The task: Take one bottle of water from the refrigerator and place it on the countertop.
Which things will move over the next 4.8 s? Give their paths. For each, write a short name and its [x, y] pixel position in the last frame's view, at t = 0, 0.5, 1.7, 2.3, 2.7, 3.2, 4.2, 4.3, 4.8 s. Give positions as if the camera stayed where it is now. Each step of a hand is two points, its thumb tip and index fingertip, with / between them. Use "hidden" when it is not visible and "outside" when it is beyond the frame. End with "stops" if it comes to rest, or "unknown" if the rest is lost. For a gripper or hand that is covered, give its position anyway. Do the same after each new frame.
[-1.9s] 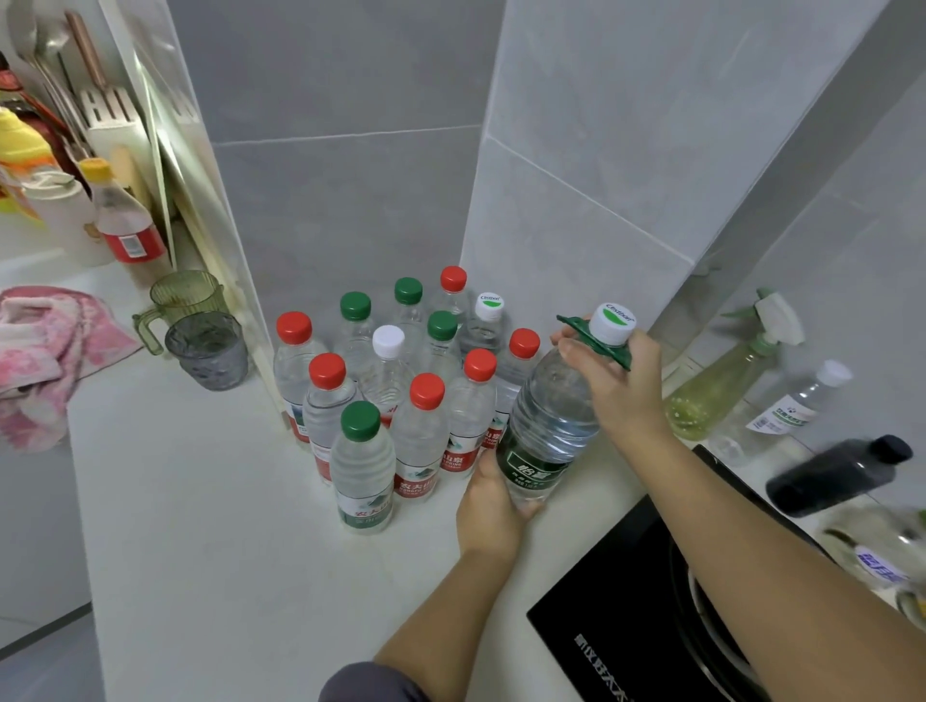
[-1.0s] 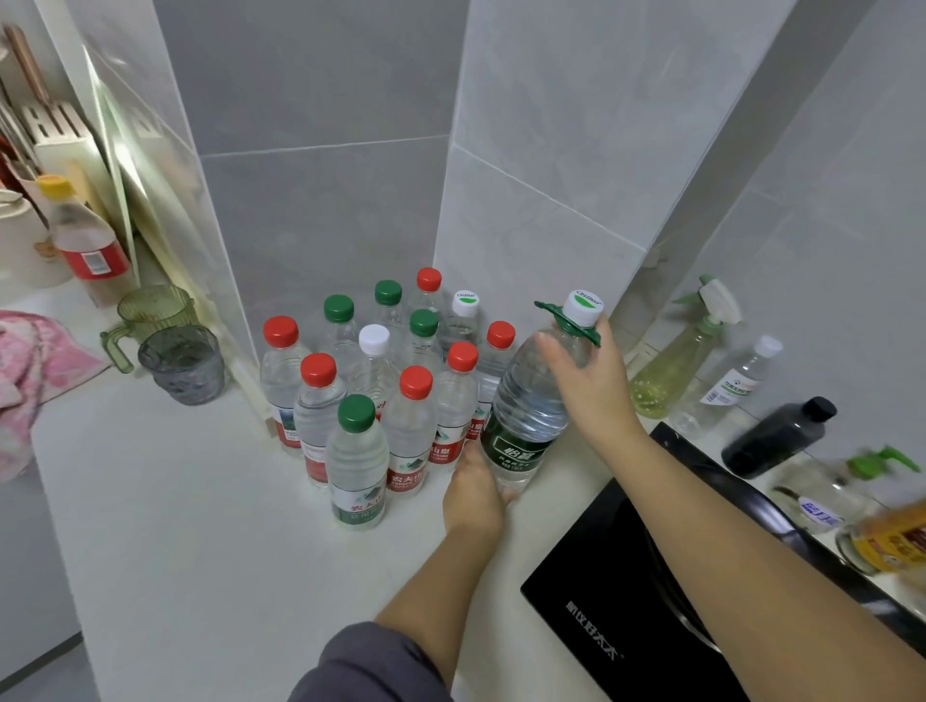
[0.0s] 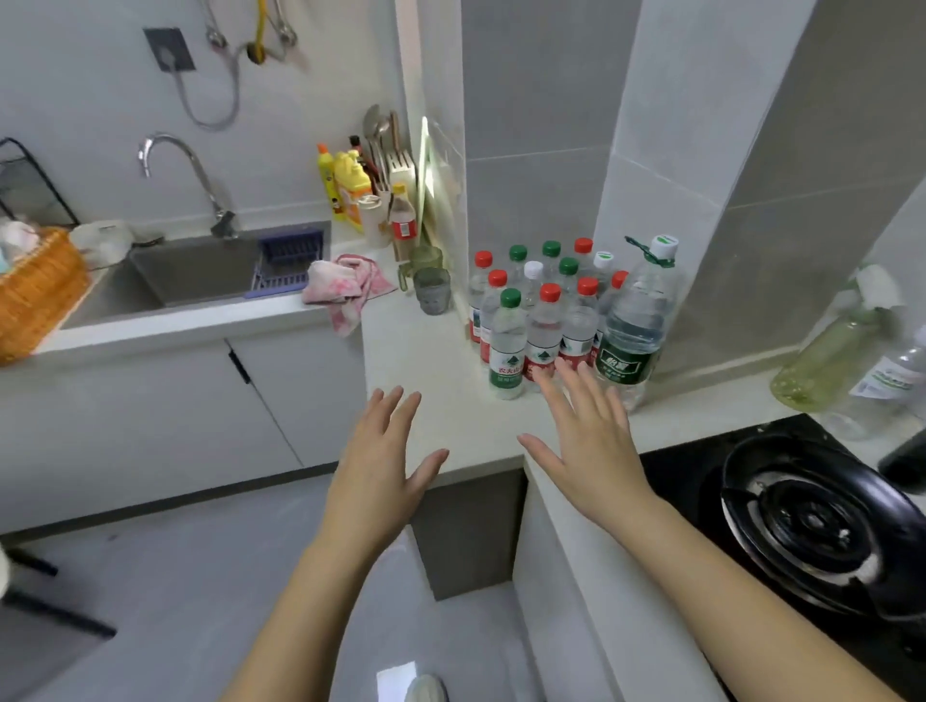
left hand: [444, 442]/[414, 381] outside unknown
right hand: [521, 428]/[539, 362] [144, 636]/[138, 513] unknown

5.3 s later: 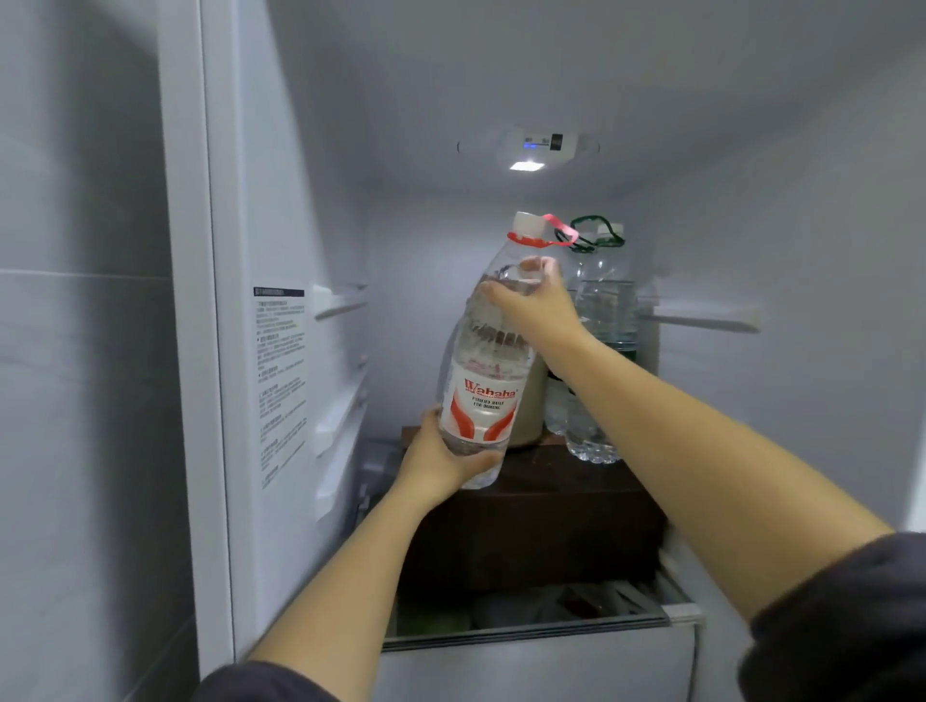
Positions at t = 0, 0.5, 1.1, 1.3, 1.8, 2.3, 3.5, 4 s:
large red-and-white-label Wahaba water bottle: [492, 355] [532, 366] [632, 390] [658, 427] [703, 533] outside hidden hidden
left hand: [500, 448]/[458, 404] [517, 459]/[490, 414] [556, 486]/[501, 394] [497, 441]/[524, 428] [525, 528]/[567, 510] outside/[710, 693] unknown
right hand: [486, 281]/[517, 264] [560, 272]/[565, 276] [759, 265]/[741, 262] [815, 308]/[823, 316] [867, 406]/[858, 417] unknown

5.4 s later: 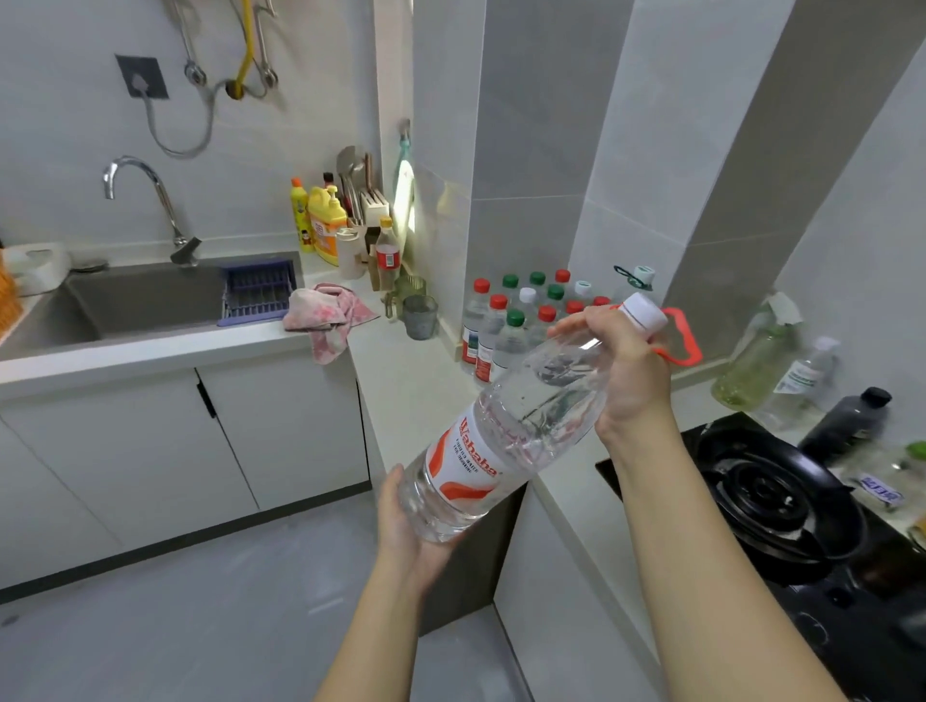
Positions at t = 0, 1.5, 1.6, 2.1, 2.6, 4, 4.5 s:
large red-and-white-label Wahaba water bottle: [517, 427] [524, 366] [530, 364] [550, 366] [572, 358] stops
left hand: [411, 468]/[453, 455] [532, 427]/[510, 402] [538, 426]/[516, 401] [548, 433]/[528, 400] [577, 426]/[546, 398] [563, 420]/[539, 404] [566, 418]/[535, 397]
right hand: [580, 315]/[568, 327] [522, 318]/[528, 330] [530, 317]/[533, 327] [545, 329]/[559, 323] [575, 320]/[582, 310] [616, 399]/[622, 380] [606, 401]/[610, 380]

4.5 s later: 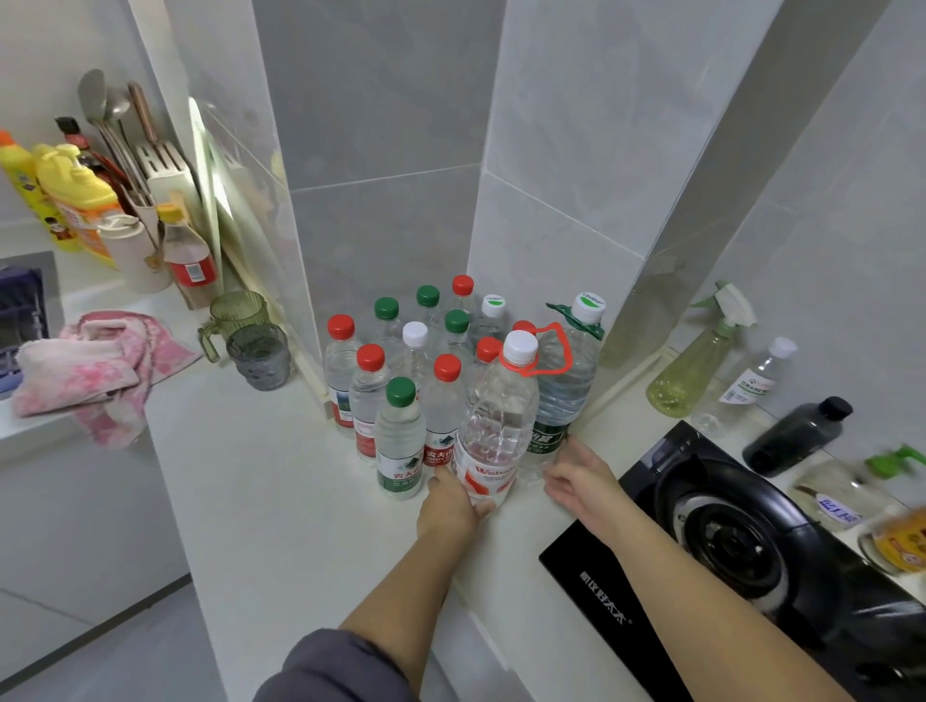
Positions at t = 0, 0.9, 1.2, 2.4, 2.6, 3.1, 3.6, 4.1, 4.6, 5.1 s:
left hand: [493, 502]/[448, 470] outside/[197, 640] outside unknown
right hand: [545, 476]/[545, 435] [403, 676]/[420, 545] outside/[353, 674] unknown

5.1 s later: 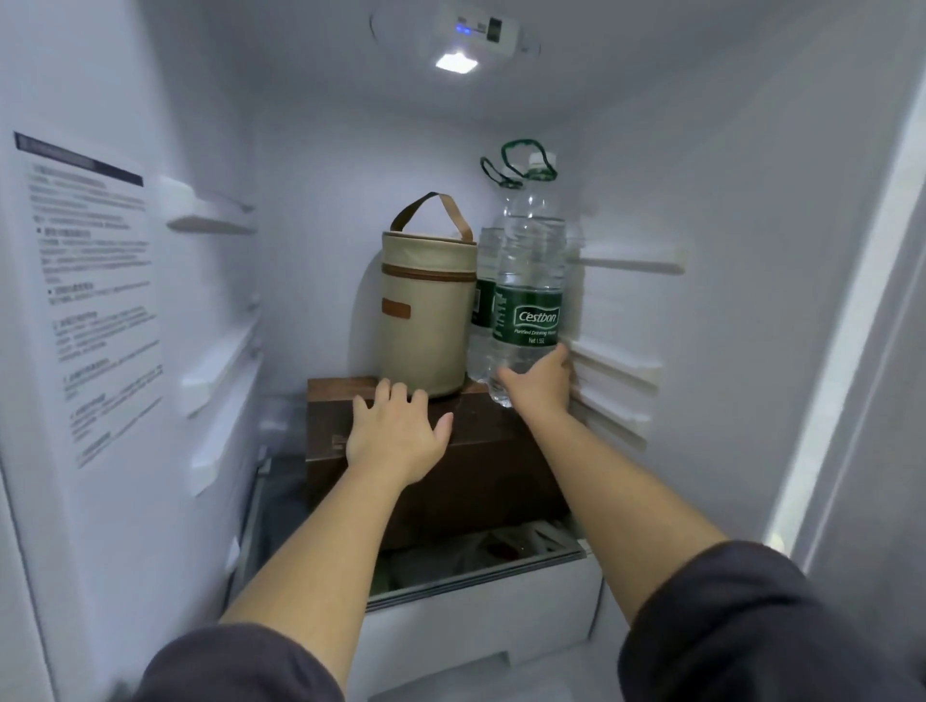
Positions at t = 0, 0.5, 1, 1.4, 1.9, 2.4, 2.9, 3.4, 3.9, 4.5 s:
large green-label water bottle: [530, 287] [528, 290] [525, 293] [526, 297] [537, 295] [542, 289] [613, 319] outside hidden hidden
left hand: [446, 409]/[420, 394] [446, 410]/[421, 396] [447, 410]/[421, 398] [448, 409]/[423, 399] [490, 382]/[443, 335] [555, 402]/[508, 343] [581, 429]/[532, 348] [796, 664]/[752, 502] unknown
right hand: [496, 368]/[550, 347] [489, 367]/[549, 356] [488, 310]/[559, 286] [504, 153]/[544, 169] [528, 162]/[536, 173] [536, 156]/[542, 167] [670, 199]/[672, 201] outside unknown

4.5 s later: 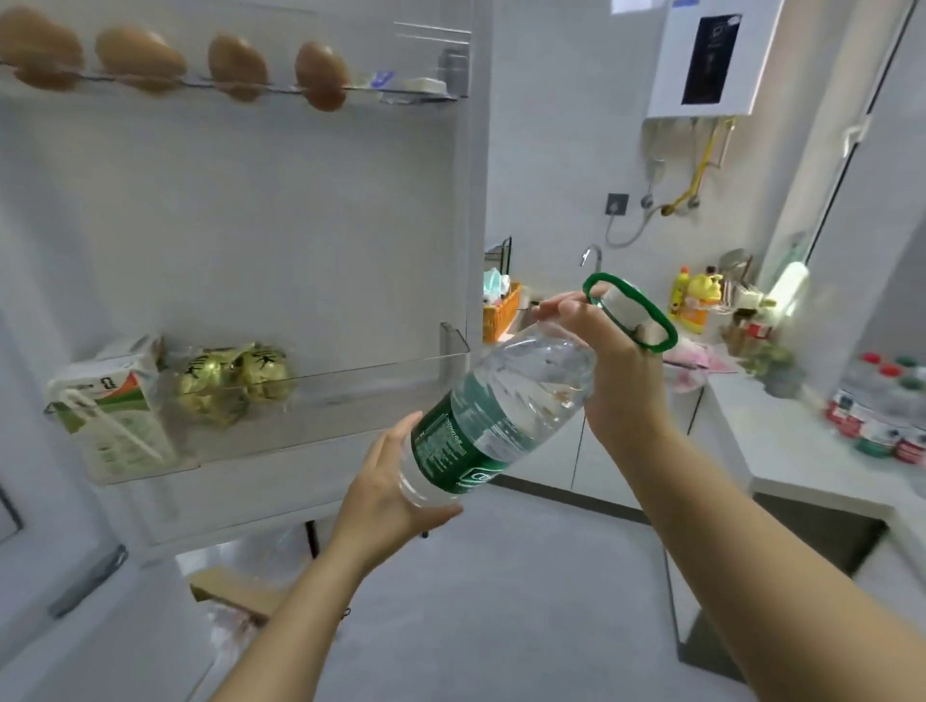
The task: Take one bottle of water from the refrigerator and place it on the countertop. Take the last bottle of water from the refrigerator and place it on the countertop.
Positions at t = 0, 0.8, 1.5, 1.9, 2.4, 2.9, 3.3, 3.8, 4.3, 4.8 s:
large green-label water bottle: [509, 401] [663, 445] [767, 480] [798, 467] [856, 476] [889, 506] [894, 512] [883, 509] [876, 501] [879, 476]
left hand: [461, 508]/[427, 413] [582, 437]/[615, 444] [736, 456]/[776, 465] [749, 414]/[775, 425] [795, 416]/[805, 425] [877, 472]/[857, 459] [923, 462]/[892, 460] [905, 479]/[882, 460] [908, 469]/[849, 430] [835, 432]/[803, 388]
right hand: [563, 308]/[545, 307] [825, 344]/[815, 342] outside outside [922, 328]/outside [924, 368]/outside outside [924, 370]/outside outside [907, 423]/outside

